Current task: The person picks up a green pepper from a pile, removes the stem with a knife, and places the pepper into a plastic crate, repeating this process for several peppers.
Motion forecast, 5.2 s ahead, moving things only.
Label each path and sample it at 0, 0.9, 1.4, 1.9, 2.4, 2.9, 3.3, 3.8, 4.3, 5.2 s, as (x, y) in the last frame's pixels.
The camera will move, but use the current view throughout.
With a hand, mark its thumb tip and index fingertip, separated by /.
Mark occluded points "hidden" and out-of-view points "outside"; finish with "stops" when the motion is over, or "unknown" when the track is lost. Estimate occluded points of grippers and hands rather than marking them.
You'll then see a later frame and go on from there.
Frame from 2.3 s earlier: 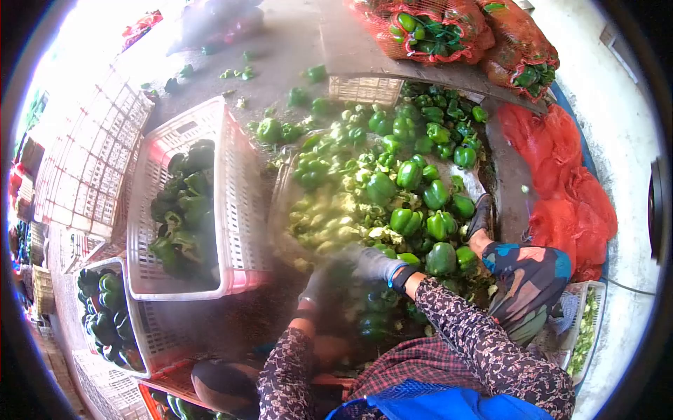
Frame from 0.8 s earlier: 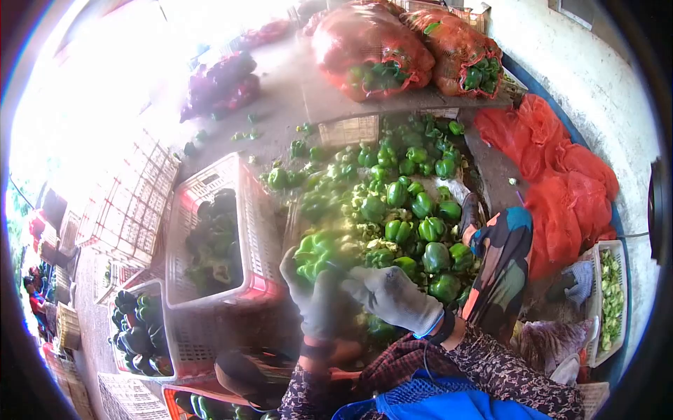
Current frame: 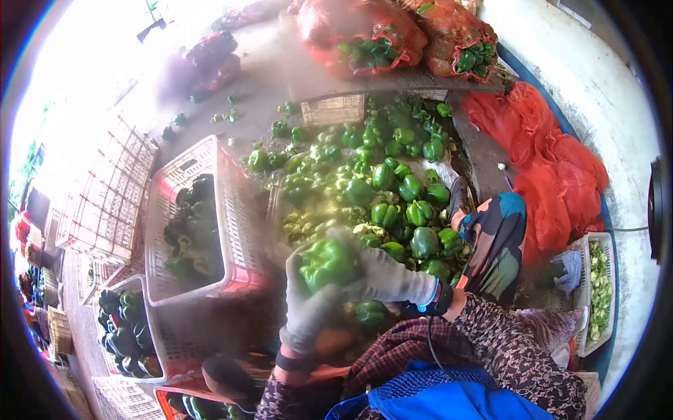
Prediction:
small knife: hidden (176, 166) hidden hidden hidden (318, 215) (320, 234) (322, 257) hidden hidden
green bell pepper: (329, 265) (196, 269) (286, 266) (208, 235) hidden hidden hidden hidden hidden hidden
green bell pepper: (368, 241) (368, 241) (368, 241) (364, 239) (359, 237) (301, 248) (288, 249) (277, 249) (340, 286) (148, 242)
left hand: (341, 281)/(307, 244) (213, 270)/(188, 252) (306, 274)/(277, 245) (199, 241)/(205, 228) (300, 241)/(292, 227) (310, 254)/(282, 231) (295, 263)/(261, 239) (267, 259)/(259, 235) (338, 294)/(335, 264) (160, 242)/(136, 238)
right hand: (334, 295)/(334, 231) (177, 228)/(175, 167) (288, 260)/(277, 238) (344, 176)/(356, 166) (356, 242)/(362, 228) (321, 223)/(321, 221) (308, 269)/(315, 274) (331, 280)/(330, 251) (352, 305)/(338, 279) (161, 236)/(165, 228)

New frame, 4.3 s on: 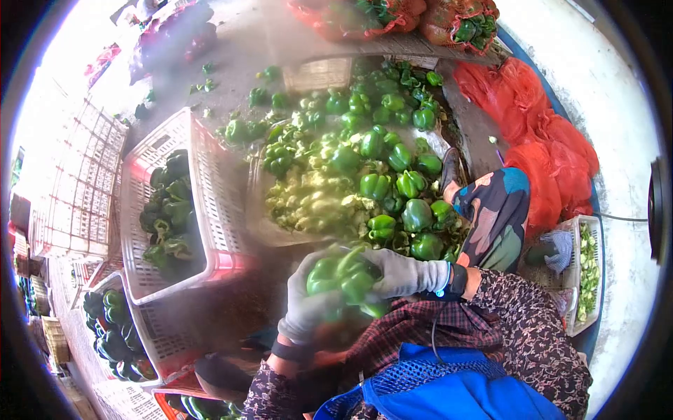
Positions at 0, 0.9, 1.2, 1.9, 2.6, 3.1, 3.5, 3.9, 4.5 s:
green bell pepper: (343, 277) (103, 248) (115, 228) (139, 241) (160, 224) (177, 211) hidden hidden hidden
green bell pepper: (374, 187) (374, 187) (374, 187) (374, 187) (374, 187) (372, 181) (371, 176) (282, 226) (260, 241)
left hand: (345, 290)/(334, 251) (130, 241)/(104, 239) (128, 239)/(122, 217) (126, 248)/(139, 227) (160, 239)/(158, 226) (175, 225)/(172, 213) (268, 200)/(267, 191) (303, 237)/(255, 198) (259, 258)/(235, 227)
right hand: (358, 299)/(338, 266) (131, 233)/(135, 221) (139, 239)/(141, 223) (166, 234)/(157, 211) (170, 240)/(165, 221) (352, 164)/(350, 151) (370, 179)/(381, 159) (308, 213)/(297, 204) (303, 275)/(307, 266)

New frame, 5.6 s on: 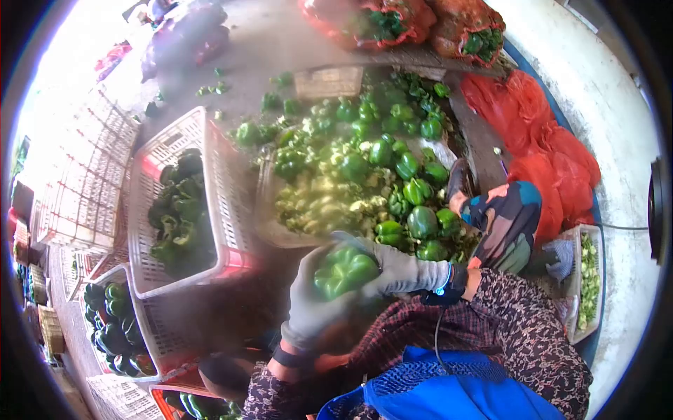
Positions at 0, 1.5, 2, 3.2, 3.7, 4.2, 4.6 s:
green bell pepper: (345, 272) (268, 242) (248, 224) hidden hidden hidden hidden
large green bell pepper: (422, 222) (422, 222) (422, 222) (337, 223) (294, 232) (309, 244) (292, 241)
left hand: (357, 292)/(326, 247) (260, 255)/(259, 225) (255, 228)/(231, 210) (379, 242)/(313, 204) (311, 242)/(260, 211) (333, 257)/(287, 221) (281, 260)/(279, 214)
right hand: (357, 297)/(332, 237) (281, 263)/(268, 242) (324, 204)/(319, 185) (386, 202)/(359, 216) (352, 249)/(351, 247) (355, 276)/(343, 259) (374, 253)/(365, 230)

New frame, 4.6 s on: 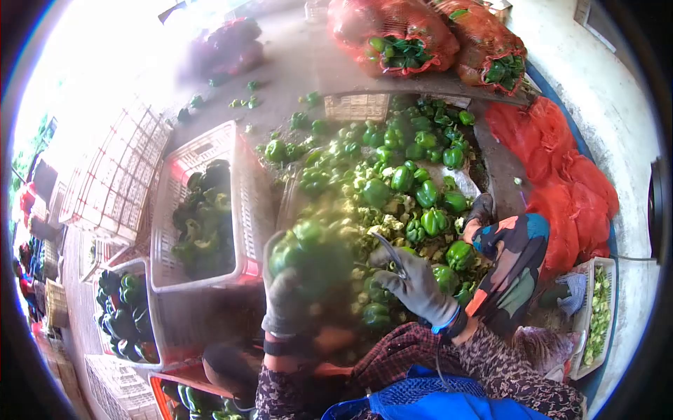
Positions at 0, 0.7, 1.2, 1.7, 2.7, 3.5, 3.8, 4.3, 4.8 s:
small knife: (387, 250) hidden hidden (198, 188) (416, 250) (343, 224) (337, 239) (327, 262) hidden
large green bell pepper: (307, 257) (236, 246) (145, 243) (170, 233) hidden hidden hidden hidden hidden
green bell pepper: (405, 256) hidden hidden hidden (400, 255) (326, 244) (284, 246) (265, 248) (311, 279)
left hand: (291, 273)/(295, 233) (208, 262)/(234, 231) (176, 245)/(148, 231) (193, 242)/(169, 221) (280, 229)/(275, 217) (328, 252)/(301, 230) (296, 259)/(264, 229) (253, 249)/(236, 231) (323, 293)/(303, 261)
right hand: (380, 276)/(373, 255) (277, 232)/(275, 238) (175, 200)/(179, 184) (199, 198)/(189, 211) (398, 255)/(413, 247) (334, 253)/(337, 225) (316, 263)/(319, 257) (341, 298)/(336, 285) (317, 309)/(305, 260)

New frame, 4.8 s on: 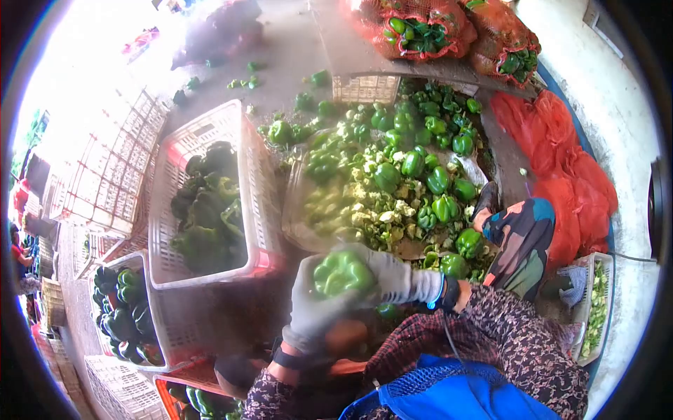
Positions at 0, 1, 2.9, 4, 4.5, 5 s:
green bell pepper: (343, 274) (197, 244) hidden hidden hidden hidden
green bell pepper: (394, 272) (394, 272) (394, 272) (360, 264) (327, 251) (338, 254)
left hand: (362, 292)/(333, 255) (234, 252)/(181, 230) (235, 221)/(232, 215) (375, 280)/(345, 235) (352, 269)/(318, 230) (370, 292)/(330, 227)
right hand: (350, 307)/(334, 253) (204, 257)/(205, 216) (416, 219)/(413, 206) (368, 231)/(360, 221) (365, 278)/(369, 279) (379, 288)/(377, 226)

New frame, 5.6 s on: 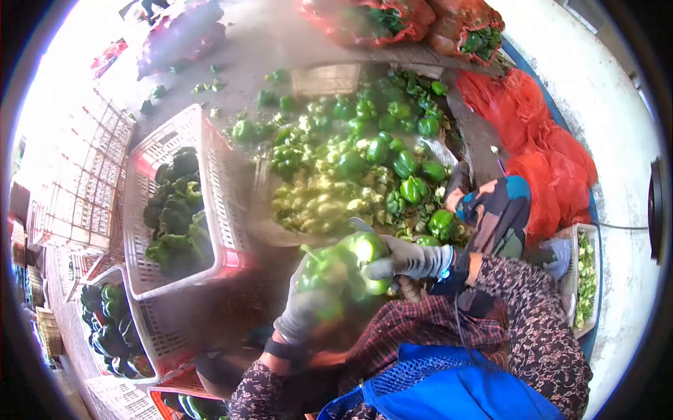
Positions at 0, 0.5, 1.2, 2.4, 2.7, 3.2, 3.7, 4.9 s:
small knife: (363, 227) hidden hidden hidden hidden hidden (298, 245) (186, 152)
green bell pepper: (339, 271) (168, 259) (221, 250) hidden hidden hidden hidden hidden
green bell pepper: (364, 292) (364, 292) (364, 292) (355, 283) (326, 246) (278, 233) (229, 232) (151, 238)
left hand: (330, 291)/(335, 252) (180, 260)/(148, 251) (199, 252)/(211, 227) (233, 211)/(242, 205) (301, 247)/(285, 227) (288, 255)/(246, 215) (230, 252)/(206, 216) (146, 246)/(142, 226)
right hand: (368, 278)/(346, 250) (158, 193)/(167, 169) (218, 263)/(208, 247) (359, 291)/(353, 263) (340, 244)/(323, 229) (303, 260)/(303, 254) (328, 287)/(329, 279) (168, 173)/(165, 172)

